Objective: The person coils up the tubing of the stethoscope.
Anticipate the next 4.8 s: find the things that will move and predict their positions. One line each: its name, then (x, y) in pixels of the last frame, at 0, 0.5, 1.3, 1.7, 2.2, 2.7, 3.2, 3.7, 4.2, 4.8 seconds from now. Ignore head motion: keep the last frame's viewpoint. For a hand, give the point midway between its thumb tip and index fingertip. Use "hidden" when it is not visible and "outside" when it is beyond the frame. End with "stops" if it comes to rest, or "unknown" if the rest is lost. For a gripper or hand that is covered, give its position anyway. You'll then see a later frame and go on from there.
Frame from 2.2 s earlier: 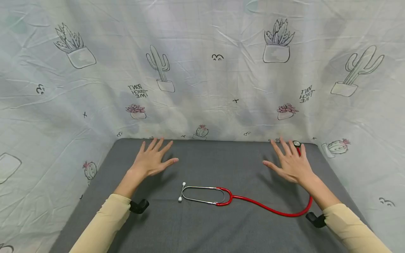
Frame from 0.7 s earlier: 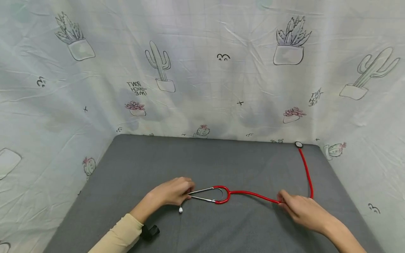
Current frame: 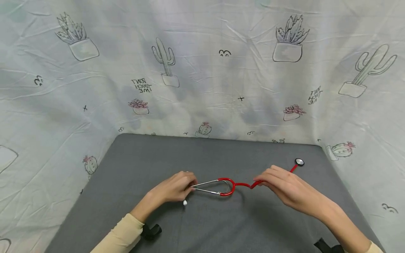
red stethoscope: (235, 184) (239, 193) (246, 180) (238, 174) (227, 156) (219, 144) (216, 140) (218, 145) (215, 141) (210, 145)
left hand: (194, 189) (204, 188) (209, 189) (201, 185) (195, 172) (193, 163) (194, 160) (194, 161) (191, 157) (187, 160)
right hand: (258, 187) (224, 188) (212, 157) (206, 165) (202, 177) (200, 187) (199, 185) (202, 182) (207, 184) (216, 183)

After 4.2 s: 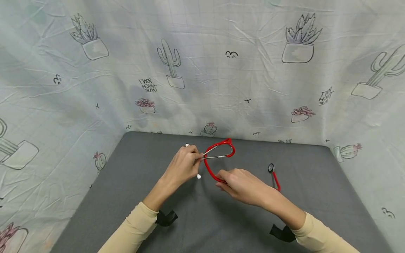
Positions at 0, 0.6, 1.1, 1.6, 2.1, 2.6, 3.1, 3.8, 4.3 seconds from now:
red stethoscope: (223, 143) (218, 148) (218, 164) (236, 174) (235, 169) (234, 167) (228, 157) (214, 147) (209, 146)
left hand: (199, 160) (195, 163) (204, 173) (211, 181) (212, 179) (210, 179) (206, 171) (198, 158) (196, 156)
right hand: (217, 188) (226, 187) (234, 173) (229, 154) (230, 145) (230, 148) (229, 158) (222, 172) (217, 179)

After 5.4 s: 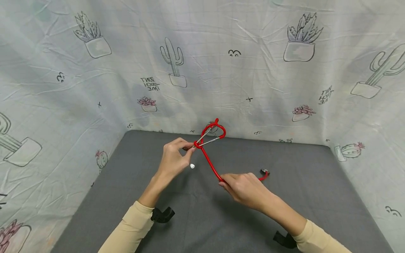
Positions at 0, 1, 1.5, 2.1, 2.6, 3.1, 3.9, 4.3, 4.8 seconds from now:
red stethoscope: (205, 139) (213, 153) (223, 168) (225, 183) (225, 176) (217, 161) (209, 150) (206, 147) (205, 146)
left hand: (192, 148) (199, 163) (209, 176) (214, 190) (210, 185) (202, 170) (196, 160) (195, 157) (194, 155)
right hand: (219, 187) (235, 168) (234, 158) (229, 155) (222, 158) (220, 160) (217, 169) (214, 175) (212, 178)

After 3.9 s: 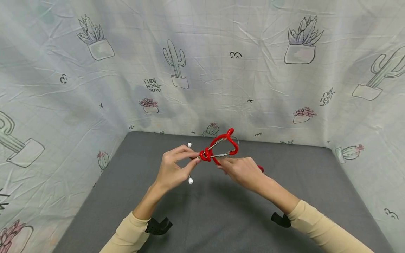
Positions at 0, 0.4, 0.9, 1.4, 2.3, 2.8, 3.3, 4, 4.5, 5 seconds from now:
red stethoscope: (211, 150) (208, 147) (207, 146) (203, 146) (204, 152) (212, 164) (226, 180) (227, 174) (224, 168) (218, 161)
left hand: (198, 160) (197, 157) (196, 156) (192, 155) (192, 160) (201, 171) (214, 185) (213, 180) (210, 173) (205, 167)
right hand: (218, 170) (216, 176) (215, 178) (217, 183) (230, 175) (231, 153) (229, 156) (228, 156) (227, 157) (221, 160)

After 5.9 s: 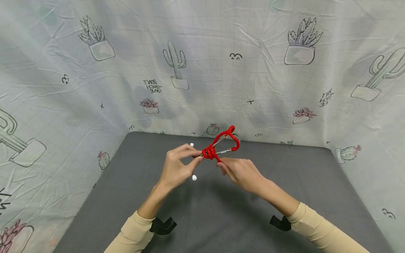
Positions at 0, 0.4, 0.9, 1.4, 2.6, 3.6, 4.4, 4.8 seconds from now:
red stethoscope: (213, 150) (213, 150) (211, 148) (202, 146) (216, 171) (226, 185) (221, 170) (217, 165)
left hand: (201, 158) (202, 157) (200, 156) (192, 153) (204, 177) (211, 188) (205, 176) (202, 172)
right hand: (217, 171) (216, 174) (219, 179) (223, 187) (230, 154) (225, 162) (222, 167) (217, 174)

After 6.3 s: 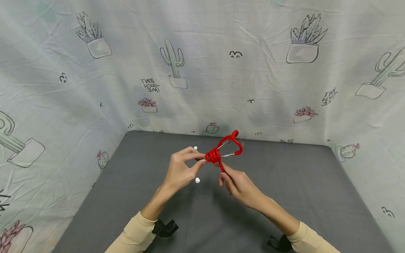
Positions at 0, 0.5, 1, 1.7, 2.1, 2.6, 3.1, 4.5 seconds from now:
red stethoscope: (216, 154) (213, 152) (215, 158) (217, 162) (218, 163) (218, 157) (219, 156) (222, 164)
left hand: (205, 161) (201, 160) (202, 164) (205, 169) (205, 170) (207, 164) (207, 165) (210, 172)
right hand: (217, 179) (219, 176) (216, 196) (220, 173) (226, 162) (226, 157) (233, 154) (232, 151)

